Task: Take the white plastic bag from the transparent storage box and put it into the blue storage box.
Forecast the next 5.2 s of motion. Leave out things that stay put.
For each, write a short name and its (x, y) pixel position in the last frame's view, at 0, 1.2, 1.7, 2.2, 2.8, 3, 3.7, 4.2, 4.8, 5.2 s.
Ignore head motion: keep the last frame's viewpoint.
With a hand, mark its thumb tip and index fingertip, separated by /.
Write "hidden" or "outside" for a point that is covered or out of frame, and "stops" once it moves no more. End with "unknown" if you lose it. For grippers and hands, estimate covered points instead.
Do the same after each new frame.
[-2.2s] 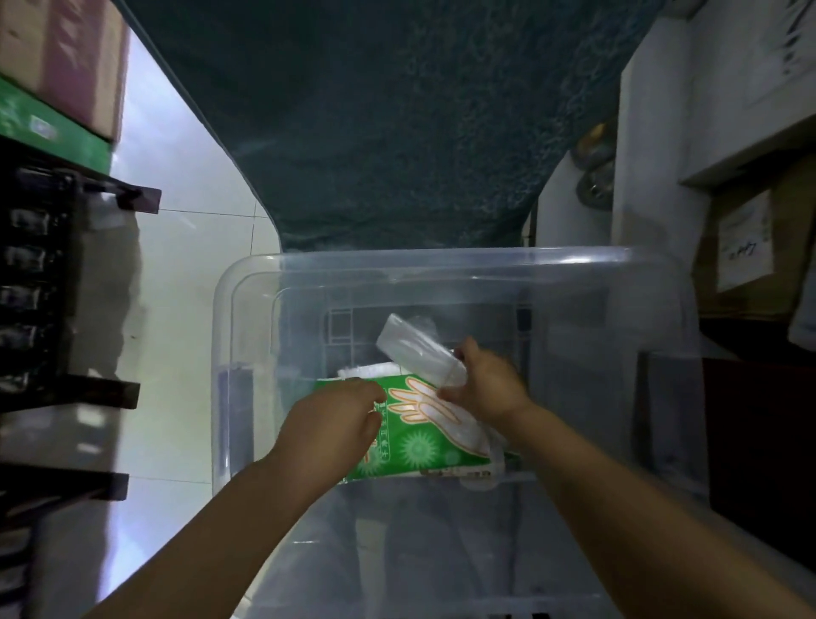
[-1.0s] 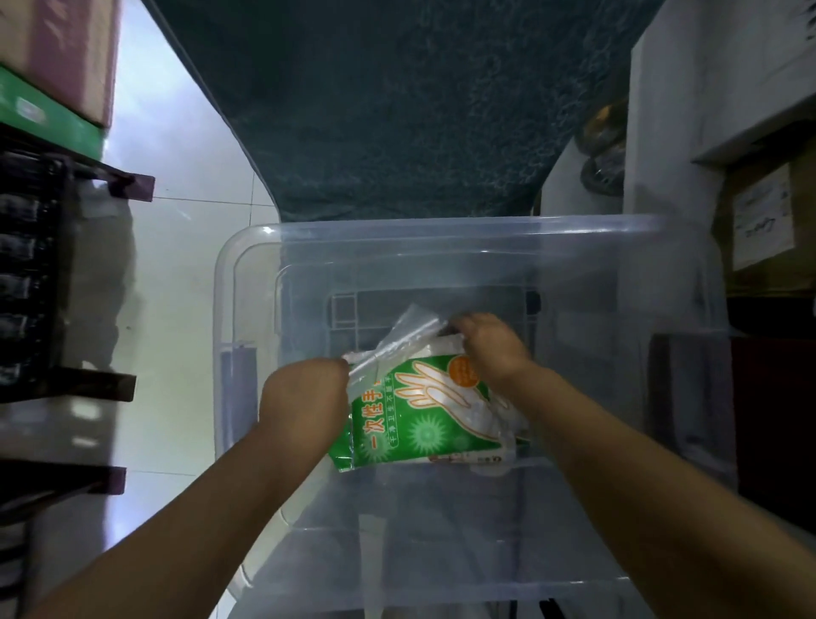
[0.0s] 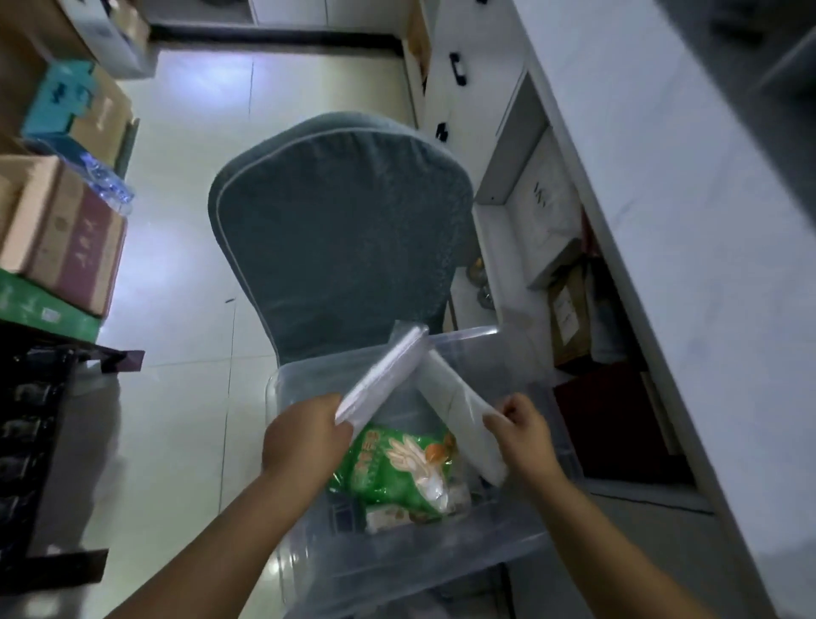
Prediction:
clear plastic bag bundle: (380, 379) outside outside outside outside outside outside outside outside outside
left hand: (344, 418)/(342, 422) outside unknown

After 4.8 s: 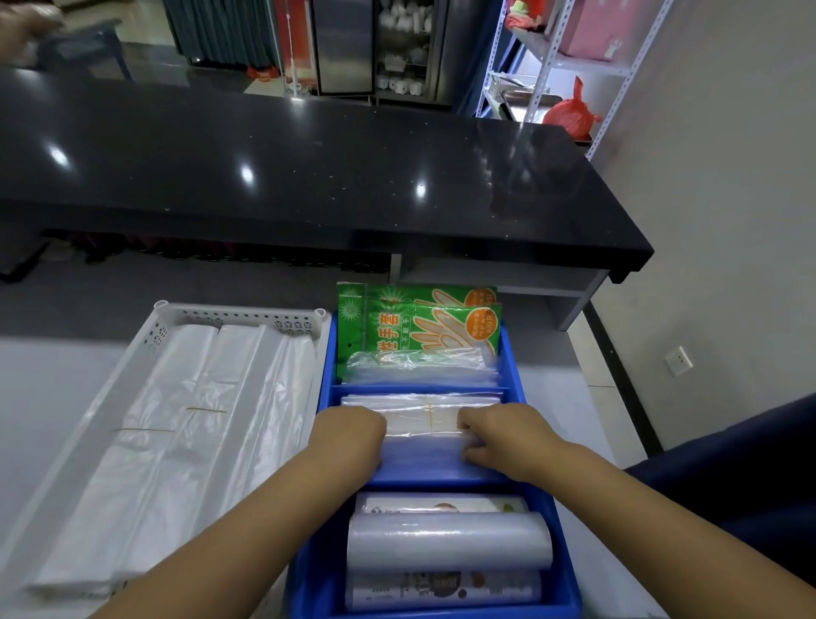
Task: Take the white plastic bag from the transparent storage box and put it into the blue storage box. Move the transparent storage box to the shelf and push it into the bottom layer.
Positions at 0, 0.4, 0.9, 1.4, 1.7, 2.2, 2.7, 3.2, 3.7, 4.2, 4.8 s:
clear plastic bag bundle: (421, 419) (421, 419) (420, 417) (446, 404) (446, 404) hidden hidden hidden hidden hidden hidden
left hand: (358, 441)/(363, 439) (378, 435)/(375, 406) (354, 441)/(363, 409) (246, 508)/(242, 494) outside unknown
right hand: (463, 450)/(467, 435) (454, 436)/(455, 396) (477, 439)/(474, 405) (364, 458)/(371, 451) outside outside outside outside outside outside outside

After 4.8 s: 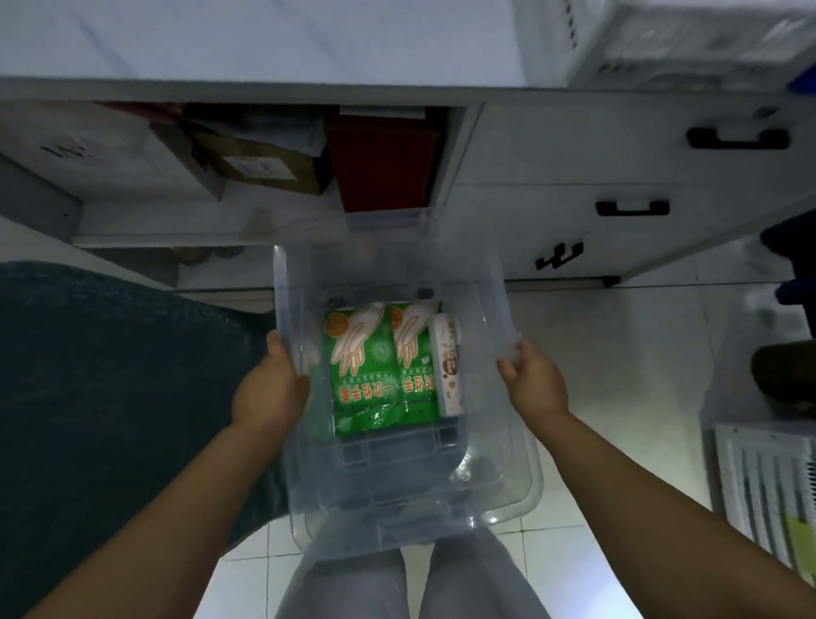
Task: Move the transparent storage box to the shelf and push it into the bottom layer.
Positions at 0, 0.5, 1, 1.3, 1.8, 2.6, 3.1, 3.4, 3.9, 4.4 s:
transparent storage box: (402, 383) (595, 448) outside outside outside outside outside outside outside outside
green disposable glove pack: (363, 368) (593, 435) outside outside outside outside outside outside outside outside
green disposable glove pack: (416, 364) (647, 445) outside outside outside outside outside outside outside outside
white printed roll: (446, 365) (663, 452) outside outside outside outside outside outside outside outside
left hand: (299, 374)/(273, 334) (552, 402)/(534, 370) outside outside outside outside outside outside outside outside
right hand: (502, 358)/(508, 349) (753, 452)/(757, 453) outside outside outside outside outside outside outside outside

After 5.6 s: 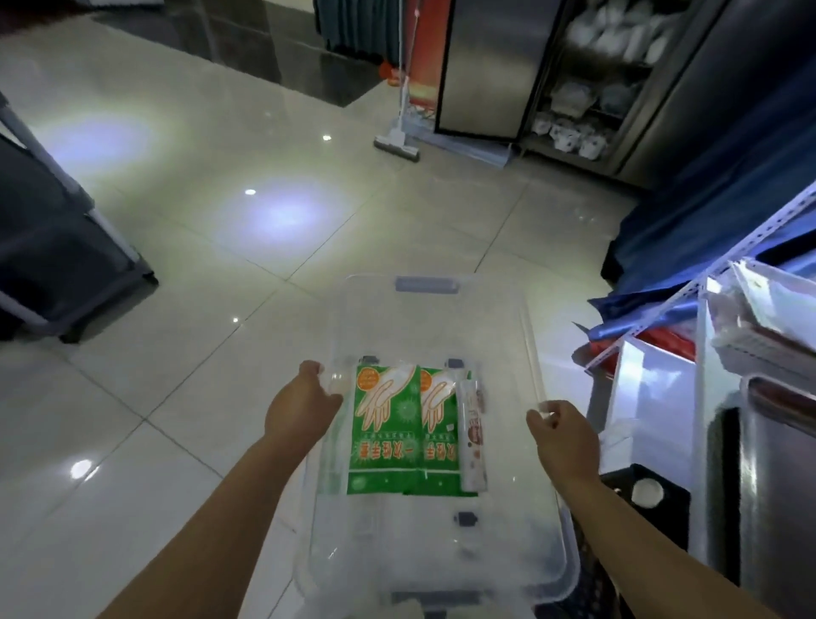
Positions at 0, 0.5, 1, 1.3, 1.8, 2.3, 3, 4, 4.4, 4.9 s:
transparent storage box: (433, 440) (511, 316) (513, 315) (509, 333) (518, 347) stops
transparent box lid: (637, 443) (637, 443) (637, 443) (637, 443) (637, 443) (637, 443) (638, 427) (631, 448) (596, 409) (514, 354)
green disposable glove pack: (386, 429) (488, 296) (503, 297) (501, 317) (510, 330) (527, 326) stops
green disposable glove pack: (440, 431) (517, 316) (519, 318) (514, 337) (524, 348) (533, 348) stops
white printed roll: (472, 434) (532, 337) (529, 342) (523, 359) (532, 369) stops
left hand: (335, 393)/(316, 366) (449, 277)/(439, 263) (474, 290)/(468, 286) (475, 311)/(472, 308) (482, 331)/(479, 327) (522, 314)/(526, 313) (551, 326)/(555, 329) (554, 352)/(556, 357) (548, 322)/(554, 325) (497, 295)/(515, 309)
right hand: (532, 408)/(540, 405) (582, 315)/(586, 321) (560, 336)/(566, 340) (550, 355)/(555, 358) (557, 368)/(562, 372) (594, 374)/(601, 373) (645, 415)/(641, 408) (581, 442)/(569, 441) (558, 412)/(559, 409) (525, 388)/(530, 388)

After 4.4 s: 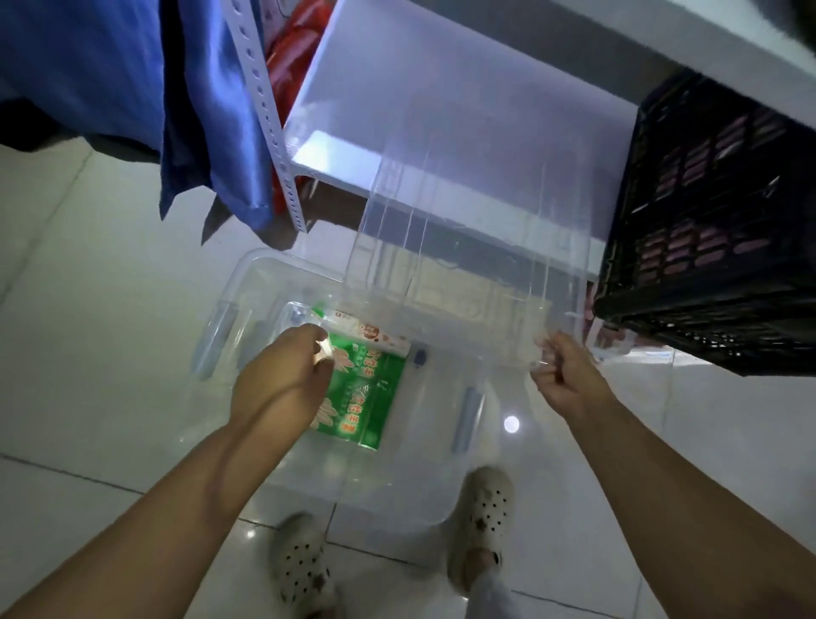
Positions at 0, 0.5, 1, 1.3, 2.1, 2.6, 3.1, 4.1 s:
transparent storage box: (342, 383) (342, 383) (342, 383) (342, 383) (342, 383) (356, 369) (359, 367) (527, 335)
transparent box lid: (472, 243) (372, 397) (344, 371) (344, 371) (350, 349) (357, 350) (374, 358) (477, 334)
green disposable glove pack: (347, 415) (347, 415) (347, 415) (347, 415) (347, 415) (347, 415) (325, 391) (473, 357)
green disposable glove pack: (363, 365) (363, 365) (363, 365) (363, 365) (363, 365) (363, 365) (342, 350) (479, 281)
white printed roll: (366, 333) (366, 333) (366, 333) (366, 333) (366, 333) (366, 333) (362, 317) (504, 258)
left hand: (326, 355)/(327, 333) (207, 491)/(249, 420) (272, 510)/(293, 430) (286, 531)/(295, 443) (322, 476)/(316, 413) (317, 462)/(310, 413) (235, 355)/(203, 365) (288, 152)/(276, 172)
right hand: (541, 335)/(548, 339) (485, 395)/(492, 391) (479, 350)/(494, 343) (475, 398)/(490, 388) (481, 361)/(497, 355) (474, 380)/(482, 389) (477, 368)/(488, 376) (664, 426)/(658, 425)

